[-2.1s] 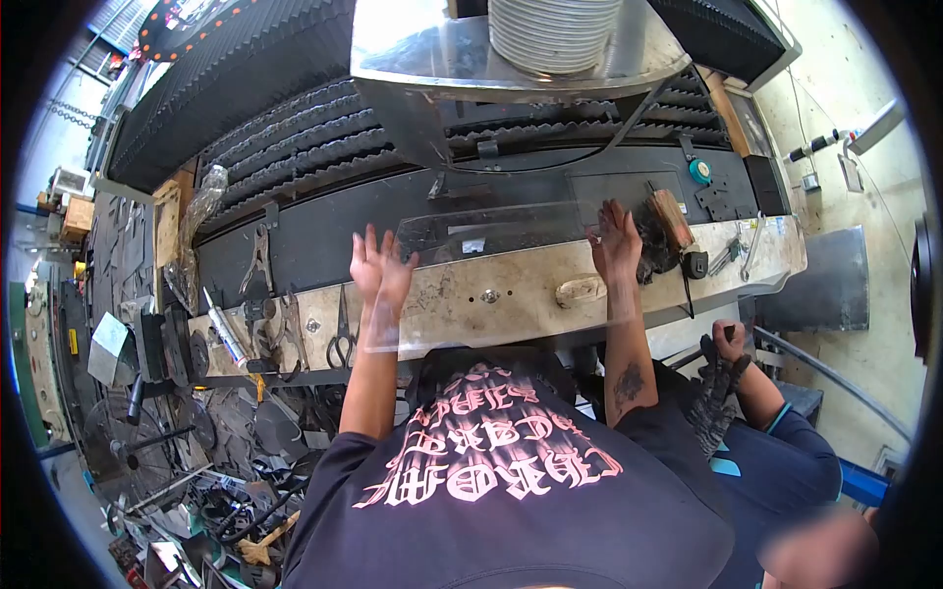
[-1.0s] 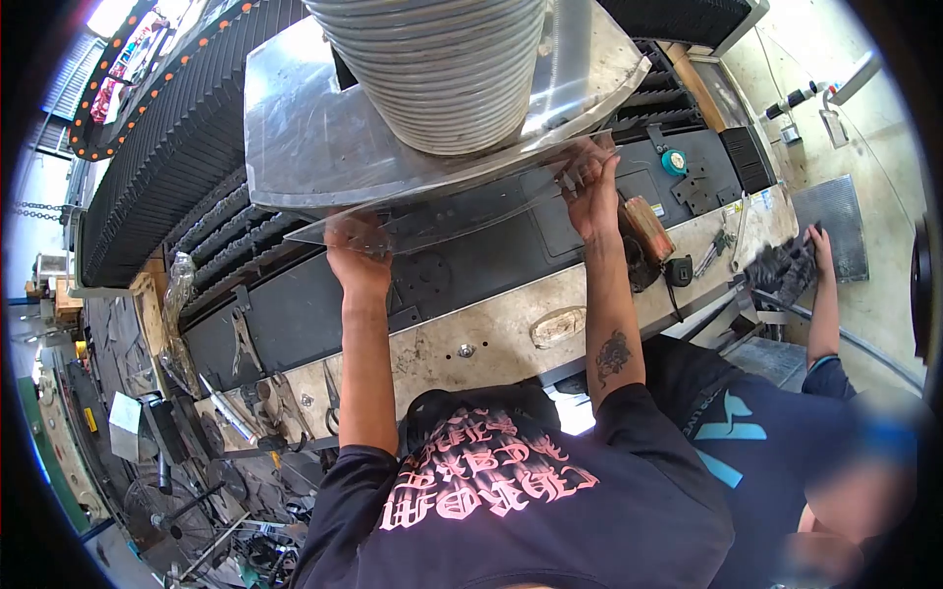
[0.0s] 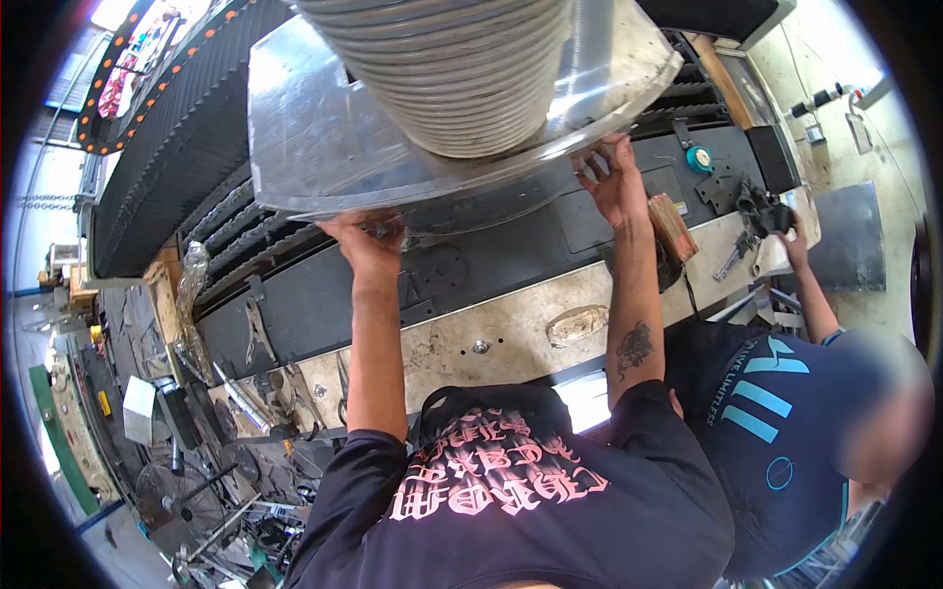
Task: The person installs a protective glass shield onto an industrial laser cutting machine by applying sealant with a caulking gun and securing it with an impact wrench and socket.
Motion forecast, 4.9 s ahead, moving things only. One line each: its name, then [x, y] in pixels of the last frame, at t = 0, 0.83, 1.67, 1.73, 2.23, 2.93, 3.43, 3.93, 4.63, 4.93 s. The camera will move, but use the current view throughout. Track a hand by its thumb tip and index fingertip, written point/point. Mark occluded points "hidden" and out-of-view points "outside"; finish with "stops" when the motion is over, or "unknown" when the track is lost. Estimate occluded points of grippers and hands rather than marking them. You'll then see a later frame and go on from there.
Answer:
left hand: [341, 205]/[356, 197] [345, 243]/[377, 207] [353, 240]/[394, 217] [351, 239]/[395, 218] [351, 227]/[399, 213] [354, 225]/[390, 208] [350, 228]/[392, 210] [357, 228]/[405, 219] [375, 232]/[407, 217] [376, 235]/[405, 220]
right hand: [628, 136]/[609, 135] [641, 152]/[600, 158] [636, 138]/[587, 150] [635, 139]/[586, 151] [631, 136]/[581, 153] [630, 137]/[586, 159] [630, 136]/[587, 160] [632, 145]/[592, 159] [598, 169]/[592, 165] [598, 169]/[574, 168]

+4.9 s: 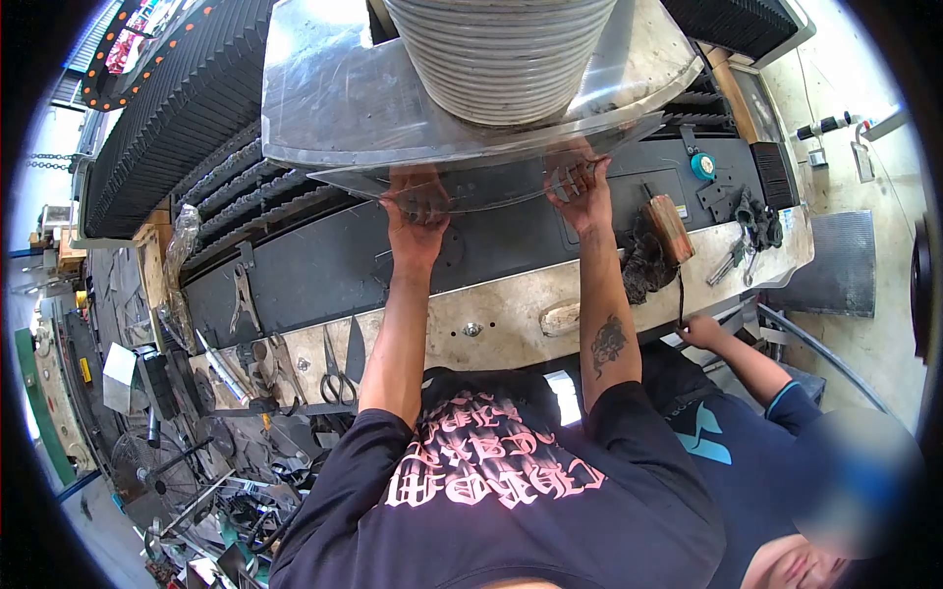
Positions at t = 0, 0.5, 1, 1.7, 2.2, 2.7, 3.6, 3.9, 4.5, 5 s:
clear glass shield panel: [486, 175] [485, 172] [484, 169] [496, 157] [498, 162] [493, 163] [492, 164] [491, 169] [387, 260] [282, 489]
left hand: [381, 203]/[409, 193] [376, 199]/[408, 189] [374, 197]/[409, 184] [379, 195]/[426, 202] [379, 194]/[424, 207] [376, 195]/[424, 205] [373, 195]/[418, 198] [379, 211]/[403, 203] [343, 365]/[374, 345] [323, 515]/[326, 508]
right hand: [609, 160]/[583, 158] [617, 154]/[581, 156] [617, 154]/[583, 153] [618, 158]/[595, 156] [616, 160]/[593, 159] [617, 160]/[593, 155] [613, 155]/[591, 154] [618, 170]/[590, 165] [574, 263]/[550, 264] [286, 470]/[268, 445]

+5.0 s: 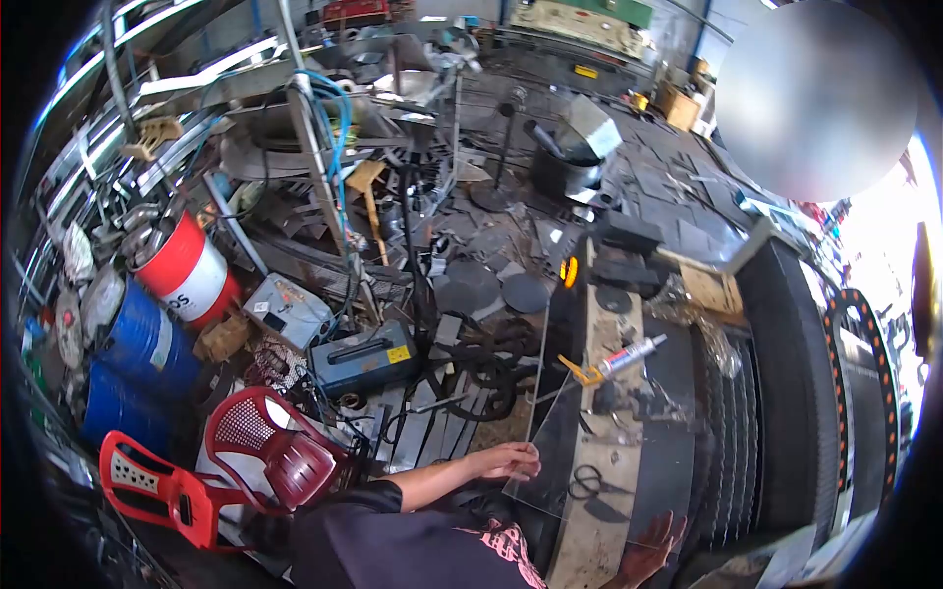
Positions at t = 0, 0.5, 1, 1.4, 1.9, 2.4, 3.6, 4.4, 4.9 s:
clear glass shield panel: [611, 464] [506, 319] [532, 269] [525, 188] [462, 132] [482, 110] [397, 86] hidden hidden
left hand: [536, 456]/[537, 458] [477, 362]/[492, 351] [498, 293]/[499, 312] [458, 252]/[458, 262] [386, 231]/[386, 237] [400, 225]/[400, 229] [438, 225]/[440, 227] [528, 274]/[526, 274] [599, 352]/[611, 340]
right hand: [672, 537]/[681, 519] [565, 365]/[564, 351] [548, 276]/[542, 277] [557, 205]/[551, 205] [515, 122]/[514, 125] [529, 91]/[531, 97] [371, 65]/[366, 67] [449, 65]/[440, 72] [487, 158]/[477, 167]

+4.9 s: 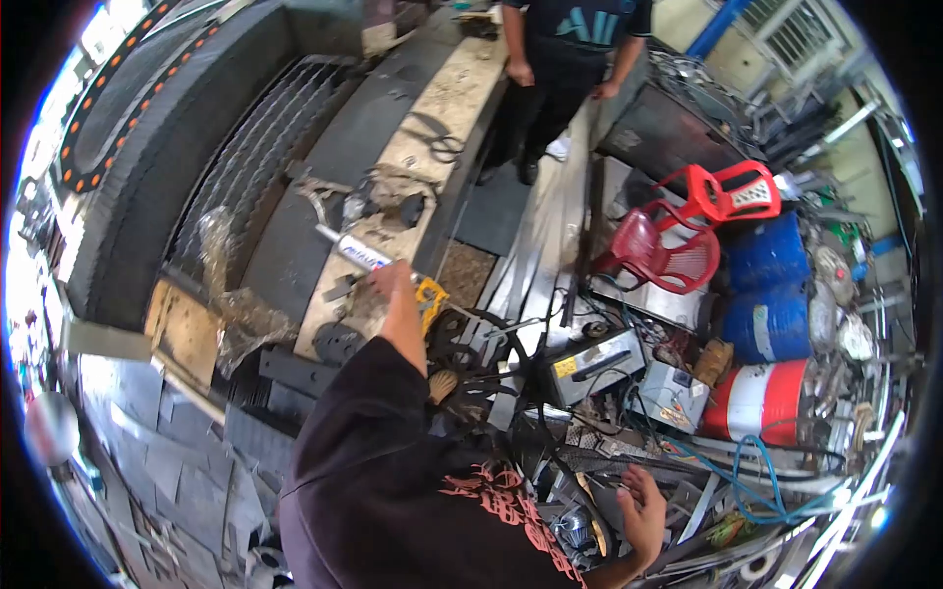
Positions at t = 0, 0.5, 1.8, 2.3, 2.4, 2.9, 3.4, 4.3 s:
yellow caulking gun with sealant tube: [380, 265] [498, 361] outside hidden hidden hidden hidden hidden
small metal sockets and bits: [350, 283] [350, 283] [350, 283] [350, 283] [350, 283] [350, 283] [343, 273] [478, 356]
left hand: [402, 260]/[373, 281] [526, 361]/[492, 327] [707, 526]/[704, 524] unknown
right hand: [626, 489]/[636, 467] [629, 520]/[645, 497] outside unknown

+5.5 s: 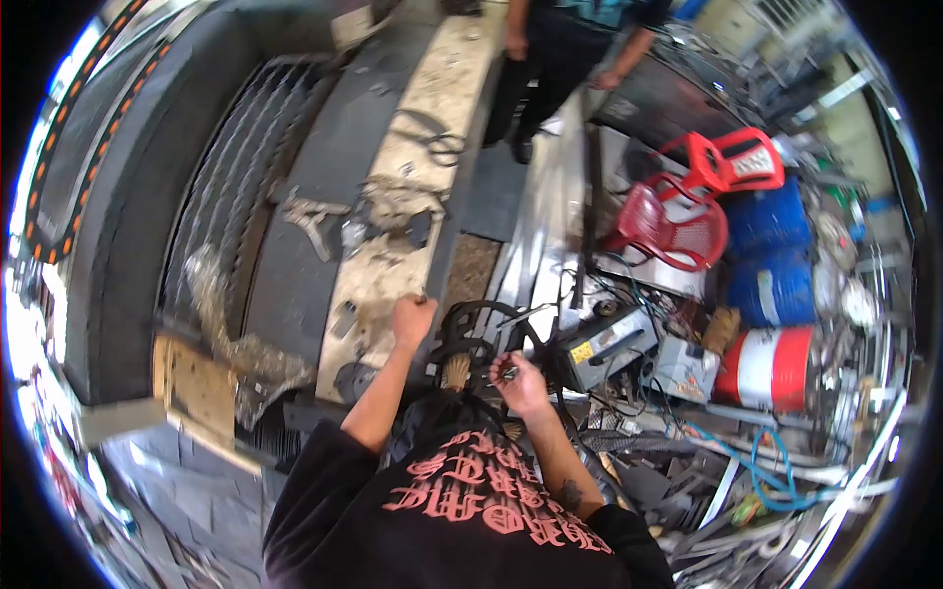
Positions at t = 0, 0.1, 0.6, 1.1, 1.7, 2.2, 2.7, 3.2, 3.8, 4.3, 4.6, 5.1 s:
small metal sockets and bits: [508, 374] [507, 371] [558, 341] [703, 184] [729, 119] [815, 123] [794, 57] [740, 38] [681, 44] [670, 45] [664, 41] [661, 50]
left hand: [431, 301]/[425, 307] [483, 325]/[475, 328] [546, 354]/[531, 349] [512, 303]/[505, 305] [552, 191]/[548, 201] [582, 83]/[576, 90] [572, 21]/[566, 32] [550, 30]/[549, 35] [544, 26]/[543, 31] [547, 24]/[545, 29] [547, 26]/[545, 31] [641, 41]/[638, 41]
right hand: [515, 354]/[505, 357] [519, 351]/[508, 353] [584, 326]/[573, 325] [723, 170]/[717, 163] [744, 110]/[742, 103] [818, 113]/[818, 111] [793, 46]/[795, 49] [737, 21]/[735, 21] [677, 28]/[677, 25] [668, 26]/[668, 23] [668, 24]/[667, 18] [710, 34]/[712, 33]

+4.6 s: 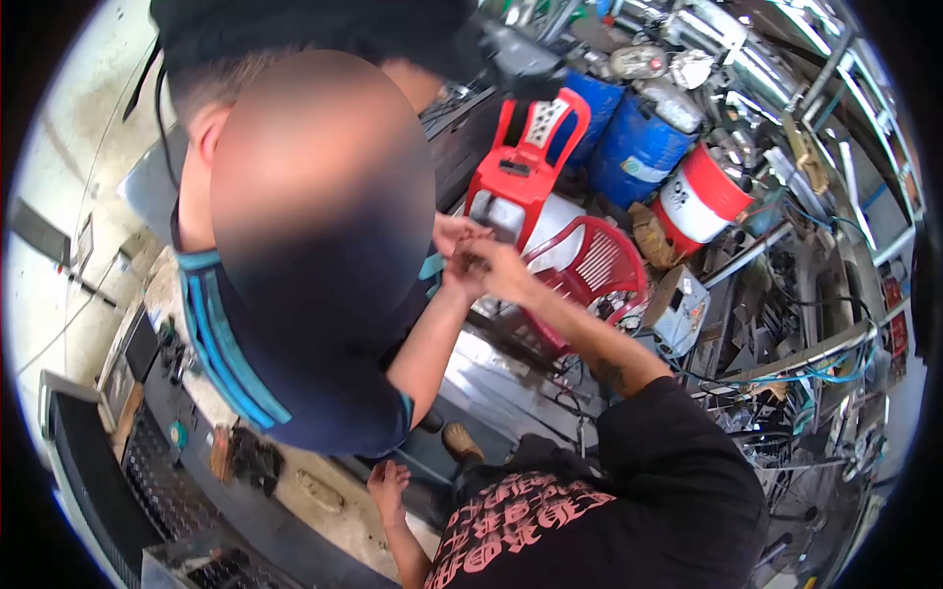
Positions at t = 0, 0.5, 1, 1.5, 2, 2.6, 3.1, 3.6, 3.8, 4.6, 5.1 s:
small metal sockets and bits: [473, 262] [489, 285] hidden hidden hidden hidden hidden hidden hidden hidden hidden
left hand: [391, 462]/[394, 462] [457, 310]/[463, 325] [494, 294]/[495, 305] [497, 307]/[500, 320] [498, 328]/[501, 348] [414, 476]/[424, 505] [575, 413]/[568, 415] [611, 459]/[603, 458] [579, 445]/[566, 414] [600, 493]/[603, 478] [503, 490]/[499, 472]
right hand: [478, 266]/[461, 253] [543, 193]/[533, 175] [619, 42]/[616, 47] [657, 50]/[652, 36] [700, 74]/[698, 55] [724, 183]/[727, 142] [614, 448]/[609, 451] [571, 486]/[568, 488] [581, 486]/[578, 488] [591, 530]/[587, 533] [582, 381]/[582, 383]

